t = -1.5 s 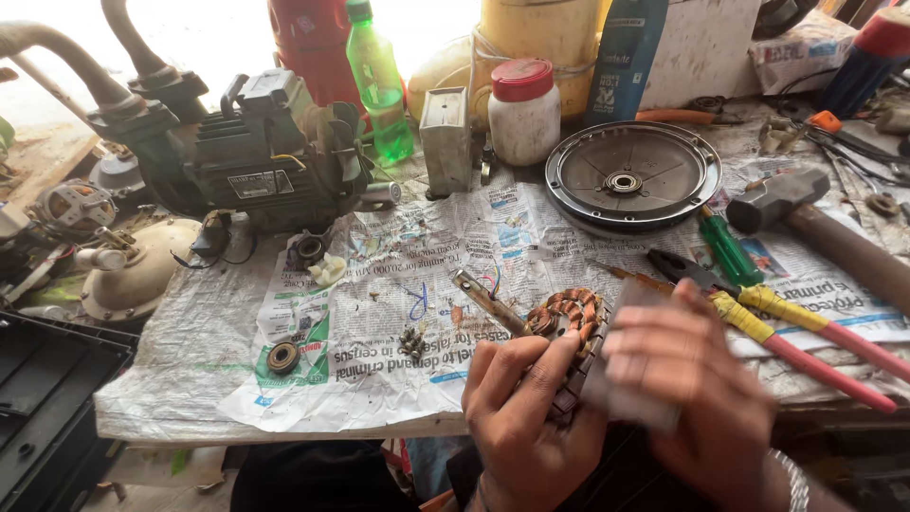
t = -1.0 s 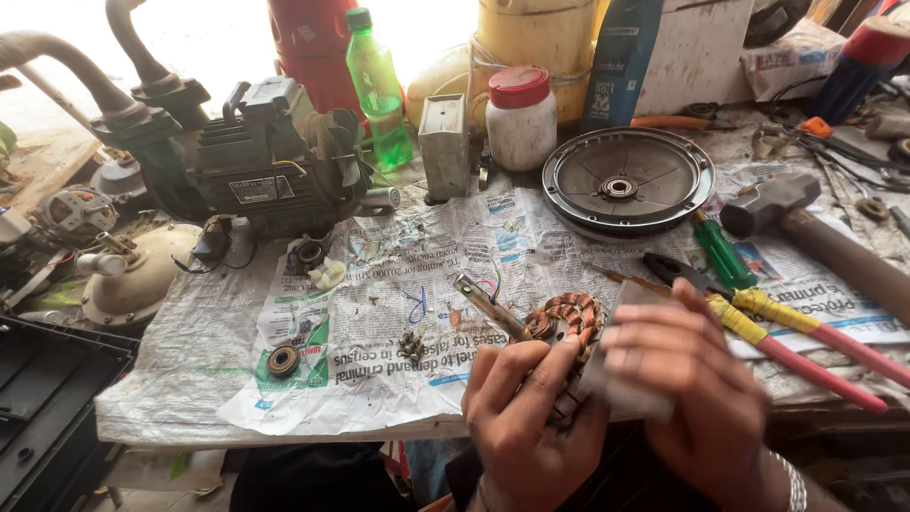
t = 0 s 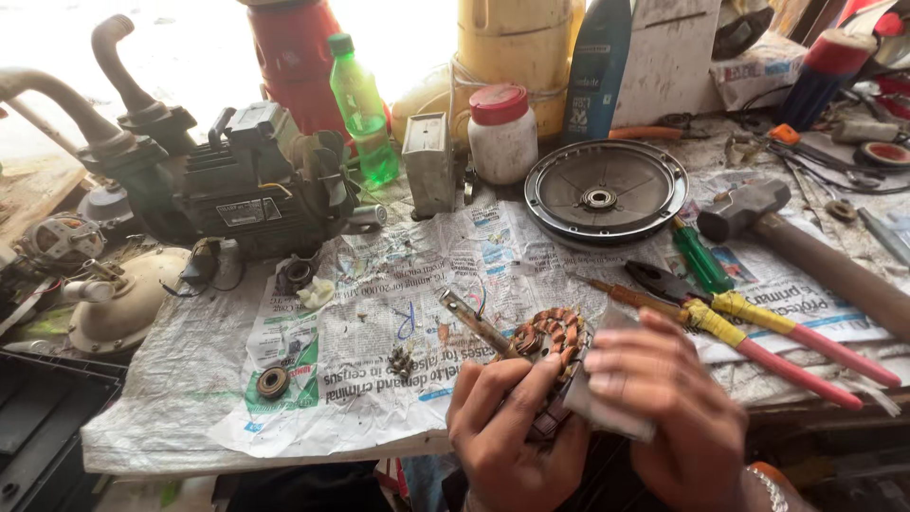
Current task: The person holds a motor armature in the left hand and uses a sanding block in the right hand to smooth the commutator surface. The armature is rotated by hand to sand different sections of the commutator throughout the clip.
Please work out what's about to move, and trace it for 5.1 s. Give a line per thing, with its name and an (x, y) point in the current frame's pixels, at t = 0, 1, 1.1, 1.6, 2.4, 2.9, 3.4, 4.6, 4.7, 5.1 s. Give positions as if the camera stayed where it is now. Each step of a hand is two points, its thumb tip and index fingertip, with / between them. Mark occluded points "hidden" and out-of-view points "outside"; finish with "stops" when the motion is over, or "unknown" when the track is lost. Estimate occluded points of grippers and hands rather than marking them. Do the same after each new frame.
dark gray sanding block: (616, 370) (623, 359) (616, 378) (613, 389) (616, 367) (611, 359) (609, 373) (595, 411) (610, 356) (591, 412)
left hand: (576, 406)/(555, 357) (568, 392)/(533, 344) (564, 393)/(533, 344) (568, 393)/(544, 347) (569, 389)/(548, 343) stops
right hand: (637, 371)/(613, 356) (628, 377)/(607, 369) (609, 396)/(591, 384) (599, 397)/(594, 383) (597, 409)/(593, 398) (595, 404)/(587, 385) (595, 407)/(582, 382) (570, 427)/(585, 396) (591, 411)/(595, 386) (582, 426)/(577, 394)

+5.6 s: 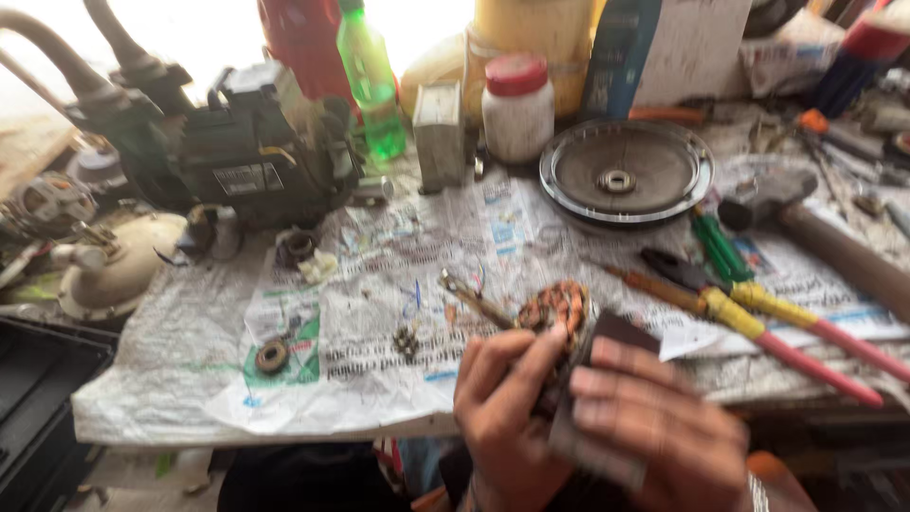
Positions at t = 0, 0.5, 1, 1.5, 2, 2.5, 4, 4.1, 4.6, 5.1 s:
motor armature with copper windings and shaft: (556, 340) (557, 344) (552, 344) (547, 346) (543, 347) (548, 344) (534, 339) (543, 342) (541, 338) (548, 336)
dark gray sanding block: (604, 397) (618, 366) (617, 369) (612, 346) (589, 387) (595, 417) (665, 304) (650, 311) (636, 301) (622, 346)
left hand: (584, 378)/(561, 324) (575, 377)/(558, 327) (562, 384)/(549, 331) (575, 379)/(547, 328) (545, 406)/(537, 330) (568, 400)/(546, 340) (565, 355)/(527, 306) (579, 358)/(534, 312) (575, 354)/(530, 319) (578, 372)/(544, 327)
right hand: (593, 414)/(589, 381) (621, 399)/(600, 363) (620, 416)/(605, 387) (581, 409)/(582, 374) (584, 419)/(579, 386) (581, 412)/(593, 390) (680, 333)/(650, 303) (657, 340)/(628, 309) (647, 334)/(617, 299) (613, 361)/(595, 334)

